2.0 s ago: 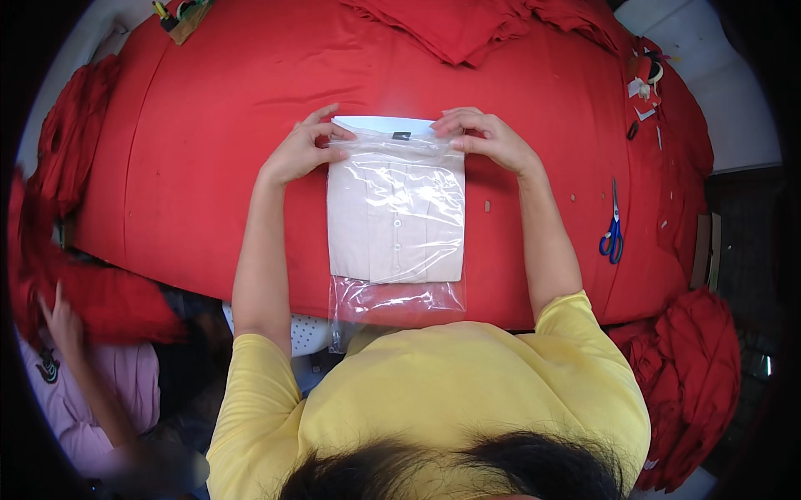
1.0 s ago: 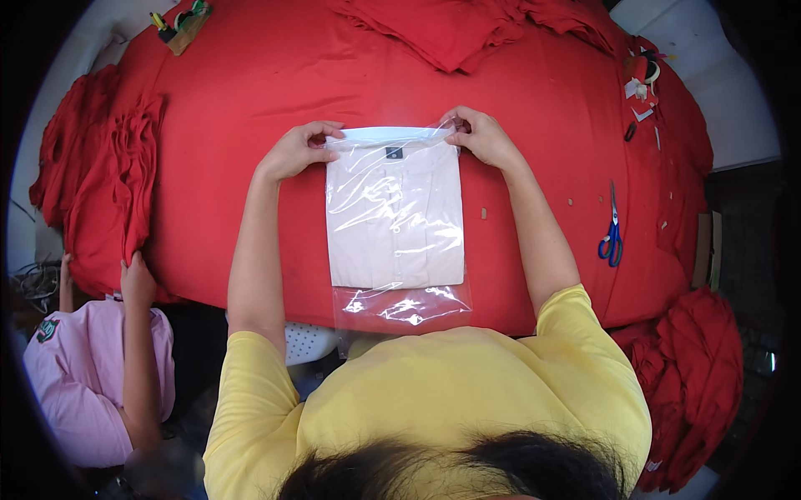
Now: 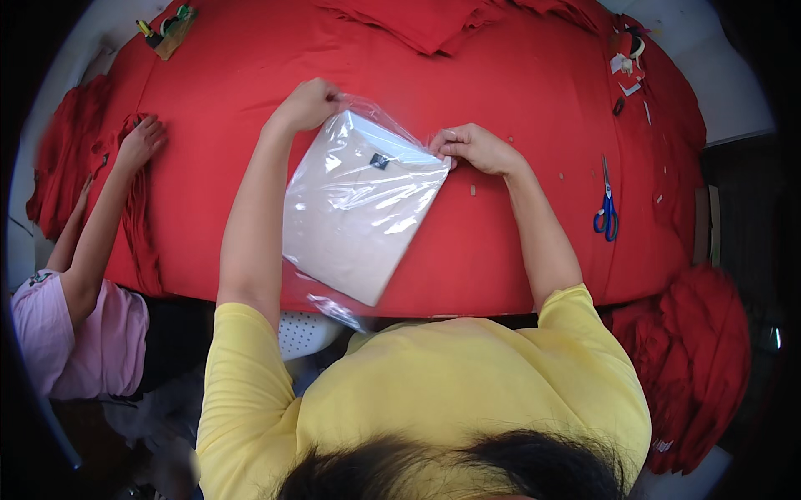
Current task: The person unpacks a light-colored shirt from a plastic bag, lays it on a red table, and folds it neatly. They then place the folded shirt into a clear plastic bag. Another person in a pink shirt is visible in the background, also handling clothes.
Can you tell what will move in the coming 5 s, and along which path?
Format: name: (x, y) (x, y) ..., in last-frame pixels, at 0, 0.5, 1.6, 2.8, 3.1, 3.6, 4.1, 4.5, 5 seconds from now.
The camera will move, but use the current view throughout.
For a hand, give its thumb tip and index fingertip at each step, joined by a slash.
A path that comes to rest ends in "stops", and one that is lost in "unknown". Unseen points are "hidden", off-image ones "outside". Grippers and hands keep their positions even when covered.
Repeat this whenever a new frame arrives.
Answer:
folded cream garment in clear plastic bag: (360, 206) (323, 198) (335, 223) (345, 190) (336, 185) (339, 192) (349, 193) (347, 193) (281, 179)
left hand: (340, 107)/(339, 104) (412, 221)/(394, 207) (342, 229)/(350, 210) (317, 277)/(306, 247) (343, 264)/(346, 248) (345, 294)/(347, 266) (346, 289)/(345, 265) (323, 250)/(332, 250) (154, 151)/(191, 171)
right hand: (442, 152)/(433, 157) (396, 272)/(391, 253) (378, 257)/(376, 245) (412, 270)/(392, 261) (307, 156)/(308, 114) (305, 163)/(309, 122) (453, 211)/(435, 197) (455, 229)/(450, 206) (400, 32)/(379, 47)

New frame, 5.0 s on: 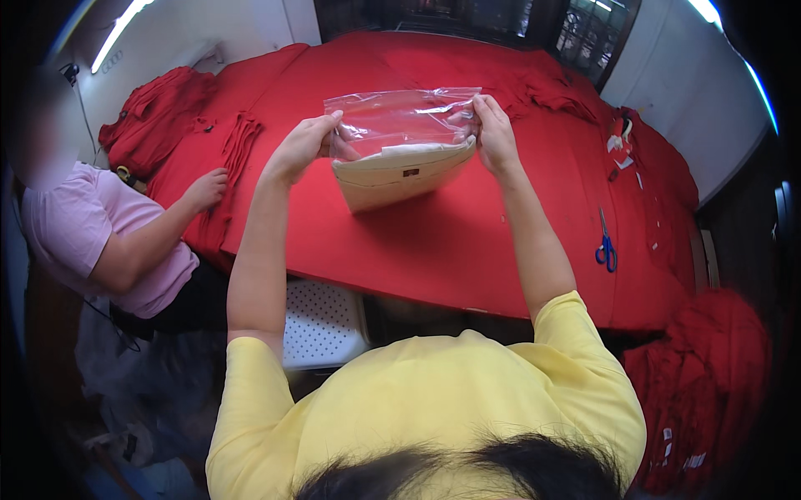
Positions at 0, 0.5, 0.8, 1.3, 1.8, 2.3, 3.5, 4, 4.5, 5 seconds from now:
folded cream garment in clear plastic bag: (403, 160) (389, 185) (372, 178) (284, 327) outside hidden hidden hidden hidden hidden
stack of red garments: (507, 75) (507, 75) (507, 75) (507, 75) (507, 75) (507, 75) (507, 75) (507, 75) (482, 80) (470, 91)
left hand: (336, 111)/(349, 136) (327, 164)/(339, 148) (312, 168)/(319, 143) (235, 324)/(236, 296) outside unknown
right hand: (476, 101)/(466, 106) (420, 76)/(409, 85) (417, 62)/(399, 67) (234, 251)/(222, 252) (214, 485)/(214, 487) (231, 429)/(238, 430) (408, 480)/outside (615, 393)/(620, 394) (508, 117)/(514, 125) (457, 128)/(456, 127)

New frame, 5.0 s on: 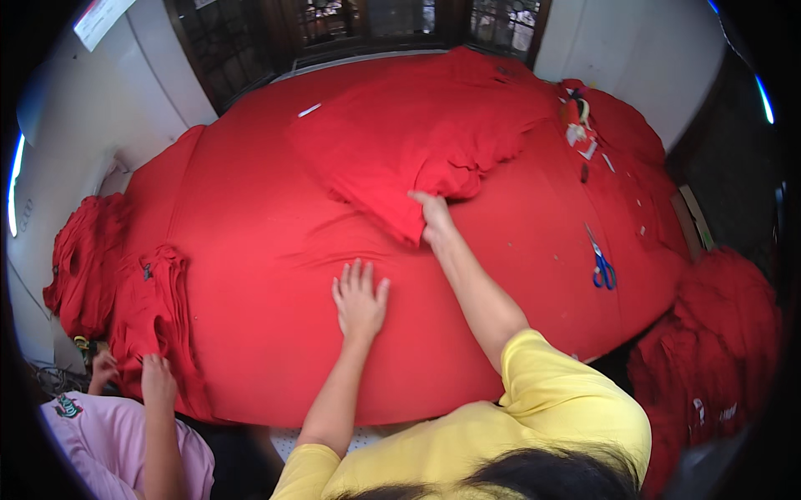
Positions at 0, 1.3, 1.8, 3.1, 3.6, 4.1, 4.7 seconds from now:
stack of red garments: (419, 140) (451, 305) (456, 301) (453, 306) (450, 302) (448, 297) (429, 302)
left hand: (383, 282)/(366, 264) (284, 301)/(271, 301) (317, 304)/(318, 302) (281, 291)/(273, 290) (299, 287)/(288, 283) (294, 298)/(271, 288) (287, 312)/(280, 305)
right hand: (415, 189)/(413, 185) (526, 389)/(535, 371) (548, 381)/(543, 372) (556, 372)/(556, 365) (560, 323)/(554, 318) (532, 360)/(524, 353) (547, 251)/(541, 244)

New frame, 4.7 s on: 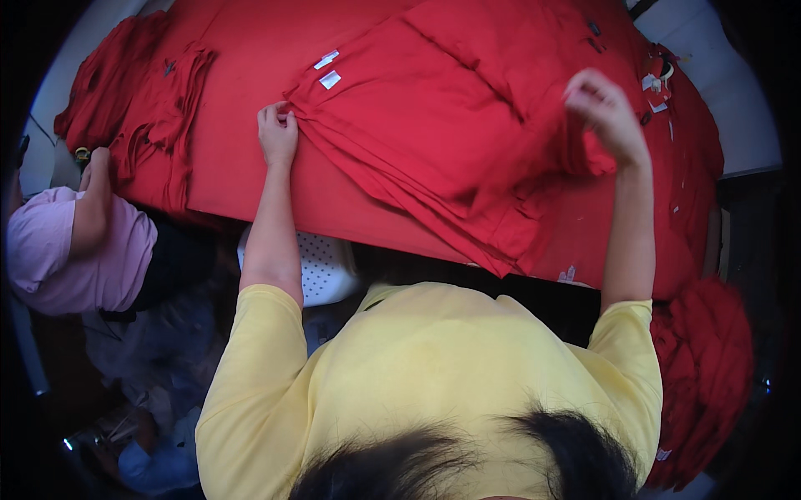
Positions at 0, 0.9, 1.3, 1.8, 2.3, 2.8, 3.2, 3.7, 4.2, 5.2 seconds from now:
stack of red garments: (444, 125) (447, 137) (447, 134) (443, 129) (452, 133) (455, 143) (453, 142) (452, 141) (452, 148) (457, 146)
left hand: (290, 112)/(286, 104) (291, 106)/(287, 100) (291, 109)/(286, 102) (292, 109)/(292, 104) (293, 104)/(294, 100) (291, 101)/(290, 97) (301, 70)/(291, 71) (333, 102)/(323, 106) (401, 160)/(384, 159) (344, 110)/(354, 109)
right hand: (587, 113)/(583, 106) (521, 226)/(525, 222) (641, 154)/(644, 146) (545, 218)/(547, 212) (592, 184)/(591, 174) (520, 270)/(520, 259) (521, 272)/(526, 263) (627, 211)/(631, 210) (630, 197)/(643, 196) (525, 267)/(527, 253)

